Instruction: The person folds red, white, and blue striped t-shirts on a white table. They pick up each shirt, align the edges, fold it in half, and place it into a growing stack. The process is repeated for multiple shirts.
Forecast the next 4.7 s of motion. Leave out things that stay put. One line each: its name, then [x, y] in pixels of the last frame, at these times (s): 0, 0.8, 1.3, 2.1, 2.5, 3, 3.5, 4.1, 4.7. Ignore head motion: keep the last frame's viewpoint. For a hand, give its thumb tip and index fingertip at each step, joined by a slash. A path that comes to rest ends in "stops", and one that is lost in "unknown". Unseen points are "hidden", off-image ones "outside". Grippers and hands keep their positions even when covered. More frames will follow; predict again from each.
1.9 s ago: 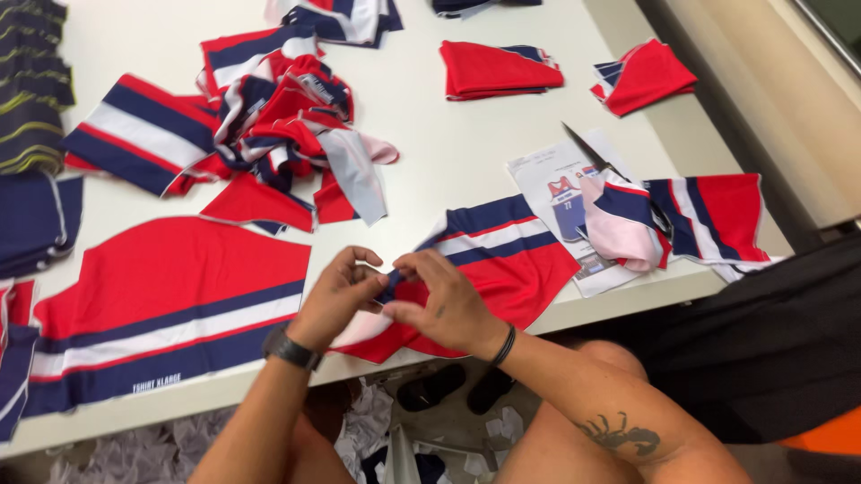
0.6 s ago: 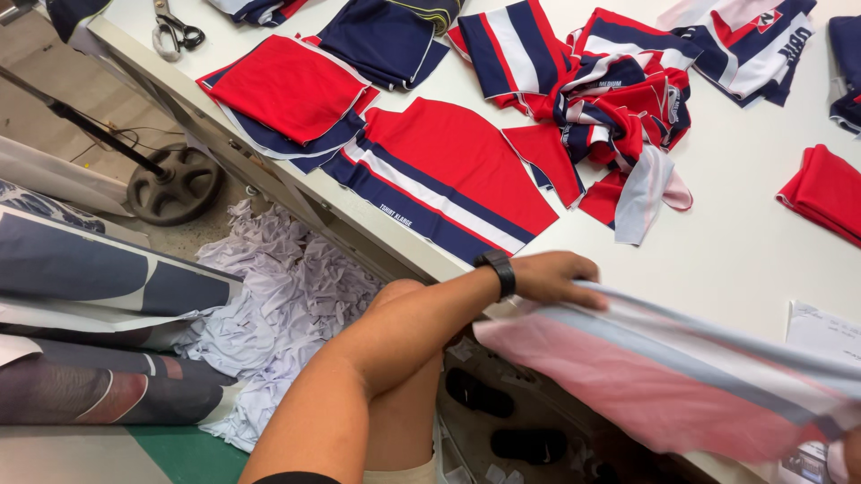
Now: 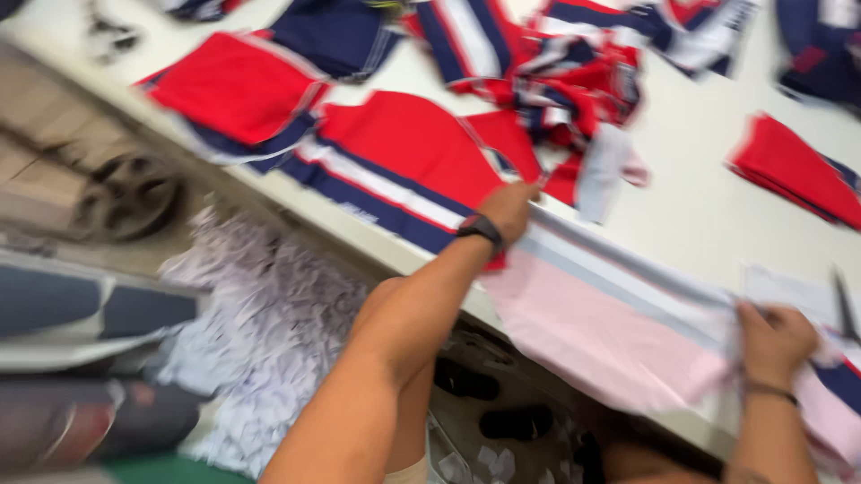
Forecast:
red sleeve panel with navy and white stripes: [619, 316] [627, 327] [612, 318] [626, 330] [626, 330] [626, 330] [641, 295] [659, 253] [660, 304]
red sleeve panel with navy and white stripes: [397, 168] [397, 168] [405, 174] [477, 214] [469, 313] [591, 369] [590, 314] [610, 318] [636, 300]
left hand: [522, 202]/[541, 192] [533, 265]/[525, 249] [457, 265]/[449, 253] [440, 116]/[453, 77] [390, 246]/[395, 232] [511, 284]/[506, 272] [517, 215]/[520, 199] [533, 213]/[539, 192] [554, 209]/[562, 157]
right hand: [741, 302]/[754, 306] [666, 400]/[695, 354] [606, 336]/[620, 293] [429, 279]/[433, 272] [613, 464]/[612, 458] [739, 381]/[752, 377] [731, 319]/[746, 302] [784, 346]/[806, 332] [851, 373]/outside

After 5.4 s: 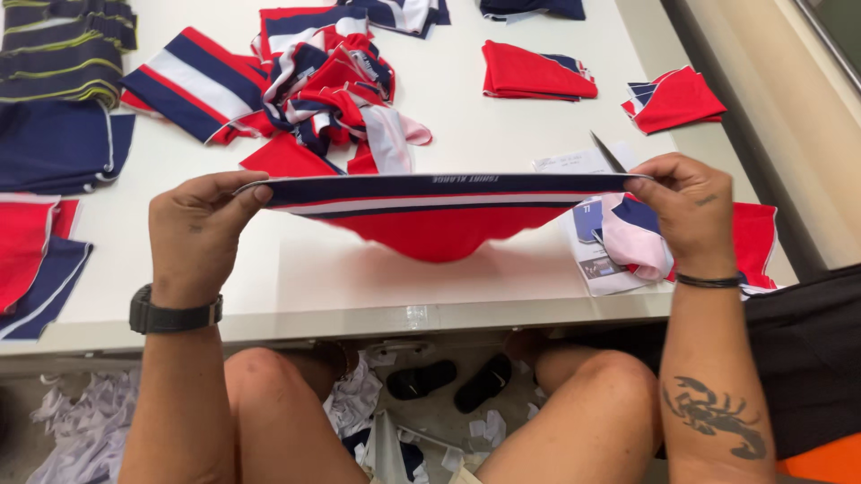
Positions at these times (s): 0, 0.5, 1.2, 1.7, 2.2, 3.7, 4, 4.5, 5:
red sleeve panel with navy and white stripes: [441, 212] [441, 239] [444, 244] [455, 245] [456, 238] [202, 213] [173, 204] [139, 220] [139, 220]
red sleeve panel with navy and white stripes: [441, 215] [441, 238] [444, 244] [454, 246] [455, 239] [203, 213] [174, 204] [139, 220] [139, 220]
small folded red and navy fabric: [287, 159] [287, 159] [287, 159] [287, 159] [287, 159] [287, 159] [287, 159] [273, 147] [238, 154]
left hand: [265, 189]/[262, 174] [294, 183]/[293, 173] [328, 280]/[329, 275] [342, 241]/[330, 231] [415, 191]/[415, 201] [207, 213]/[188, 170] [231, 245]/[209, 225] [334, 181]/[327, 170] [245, 205]/[249, 164]
right hand: [627, 179]/[634, 172] [605, 161]/[608, 154] [563, 247]/[562, 237] [557, 243]/[559, 222] [565, 227]/[563, 216] [571, 204]/[566, 202] [571, 202]/[566, 203] [563, 212]/[558, 210] [564, 216]/[558, 212]

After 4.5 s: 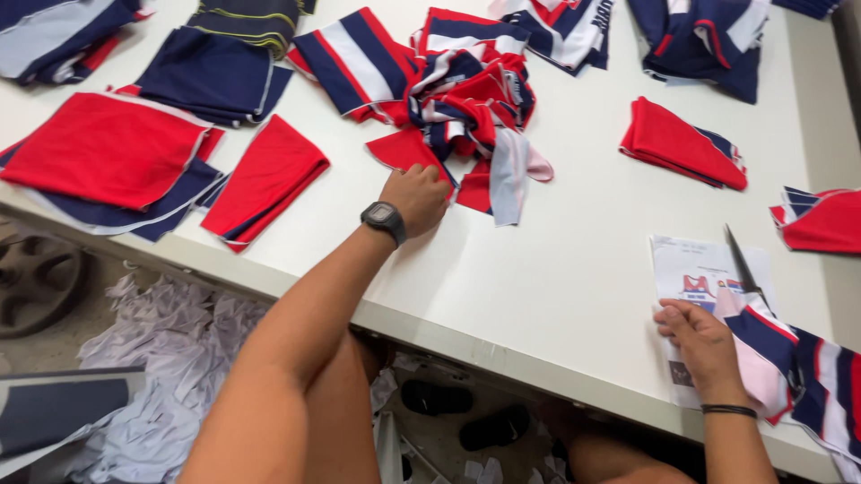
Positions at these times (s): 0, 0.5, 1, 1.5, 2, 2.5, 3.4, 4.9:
small folded red and navy fabric: [406, 152] [365, 151] stops
striped sleeve panel with pale pink reverse: [506, 175] [506, 175] [508, 170] [516, 270] [497, 291] [488, 302] [538, 252] [545, 302]
left hand: [445, 198]/[441, 185] [356, 192]/[373, 156] [492, 202]/[491, 168] [488, 368]/[483, 358] [489, 275]/[472, 263] [482, 265]/[479, 257] [415, 170]/[416, 158] [408, 216]/[412, 207]
right hand: [669, 310]/[662, 305] [670, 316]/[662, 308] [668, 310]/[660, 304] [557, 293]/[560, 272] [532, 262]/[539, 238] [523, 279]/[536, 249] [698, 237]/[705, 227] [686, 309]/[690, 298]

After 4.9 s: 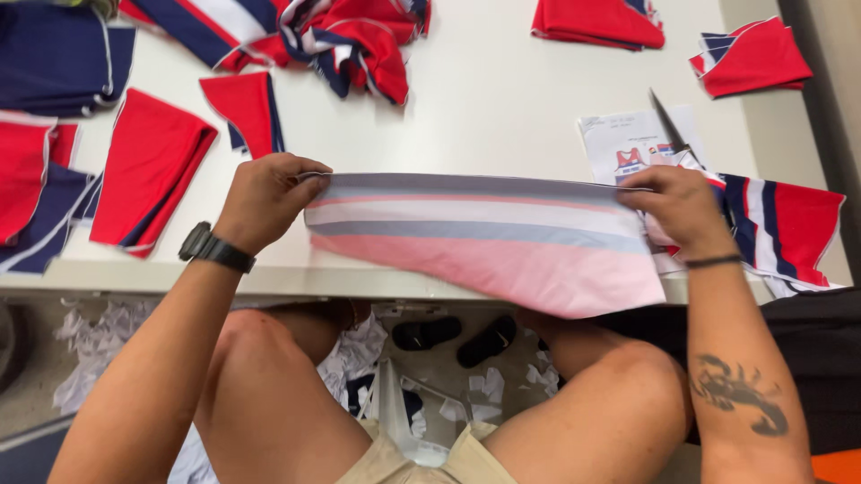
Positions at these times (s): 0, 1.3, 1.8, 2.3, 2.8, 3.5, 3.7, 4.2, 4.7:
striped sleeve panel with pale pink reverse: [484, 235] [465, 189] [461, 197] [461, 227] [416, 228] stops
crumpled navy, pink and red striped panel: hidden hidden hidden [389, 2] outside [616, 107] [718, 168] [708, 198] [708, 198]
left hand: [320, 185]/[322, 174] [401, 225]/[389, 201] [407, 240]/[397, 193] [366, 188]/[349, 180] [417, 29]/[402, 27] [615, 183]/[619, 157] [468, 117]/[468, 99] [382, 102]/[394, 64] [386, 104]/[384, 98]
right hand: [624, 203]/[625, 191] [522, 247]/[534, 213] [489, 252]/[492, 232] [575, 232]/[583, 203] [582, 183]/[590, 165] [628, 146]/[646, 134] [740, 140]/[743, 151] [808, 191]/[830, 185] [629, 163]/[635, 152]

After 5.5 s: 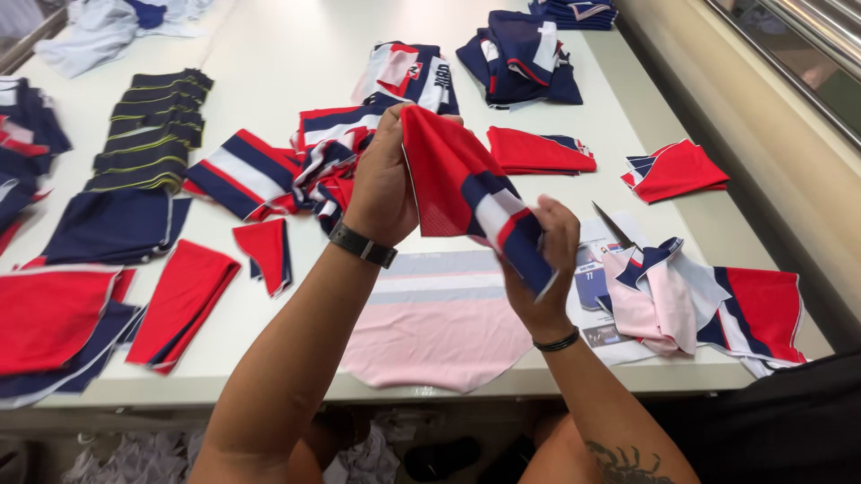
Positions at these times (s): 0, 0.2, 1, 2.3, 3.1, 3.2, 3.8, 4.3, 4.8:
crumpled red panel with navy and white stripes: [471, 195] [407, 247] [379, 299] [659, 294] stops
plain red fabric panel: hidden hidden [351, 176] [368, 170] [457, 156] [462, 204] [347, 299] [271, 427] [245, 483]
left hand: [395, 113]/[420, 115] [321, 151]/[365, 153] [283, 232]/[305, 228] [364, 197]/[358, 198] [429, 69]/[442, 79] [422, 97]/[436, 105] [207, 274]/[215, 250] [53, 462]/[76, 438] outside
right hand: [500, 244]/[532, 214] [471, 291]/[499, 282] [445, 302]/[447, 298] [654, 280]/[701, 262] [506, 271]/[560, 223] [503, 262]/[546, 229] [451, 308]/[452, 301] [435, 375]/[438, 354] [376, 452]/[367, 441]

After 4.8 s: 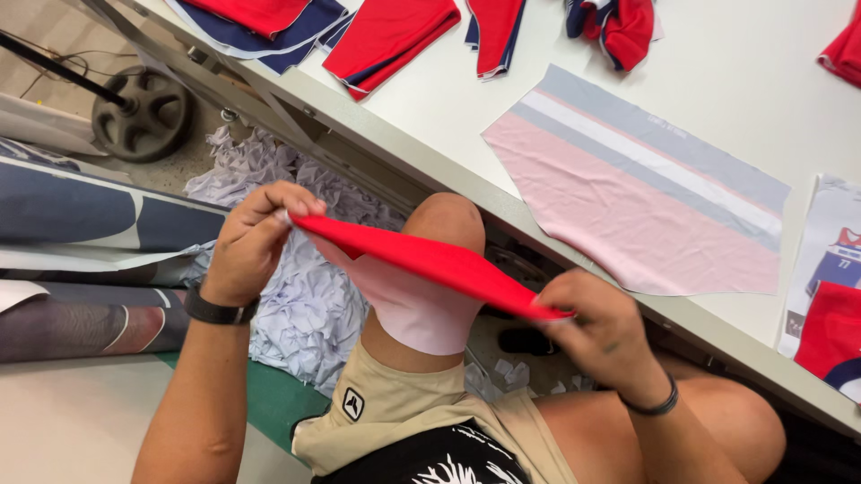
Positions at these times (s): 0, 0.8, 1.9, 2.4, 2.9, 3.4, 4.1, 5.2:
plain red fabric panel: [424, 276] [437, 316] [554, 234] [755, 176] [776, 205] outside outside [787, 250]
left hand: [288, 217]/[297, 220] [379, 288]/[391, 250] [561, 204]/[578, 165] [845, 93]/[846, 86] [828, 221]/outside outside outside [646, 271]/[665, 265]
right hand: [539, 321]/[539, 306] [508, 299]/[517, 289] [639, 293]/[627, 220] outside outside outside outside [831, 388]/[849, 375]

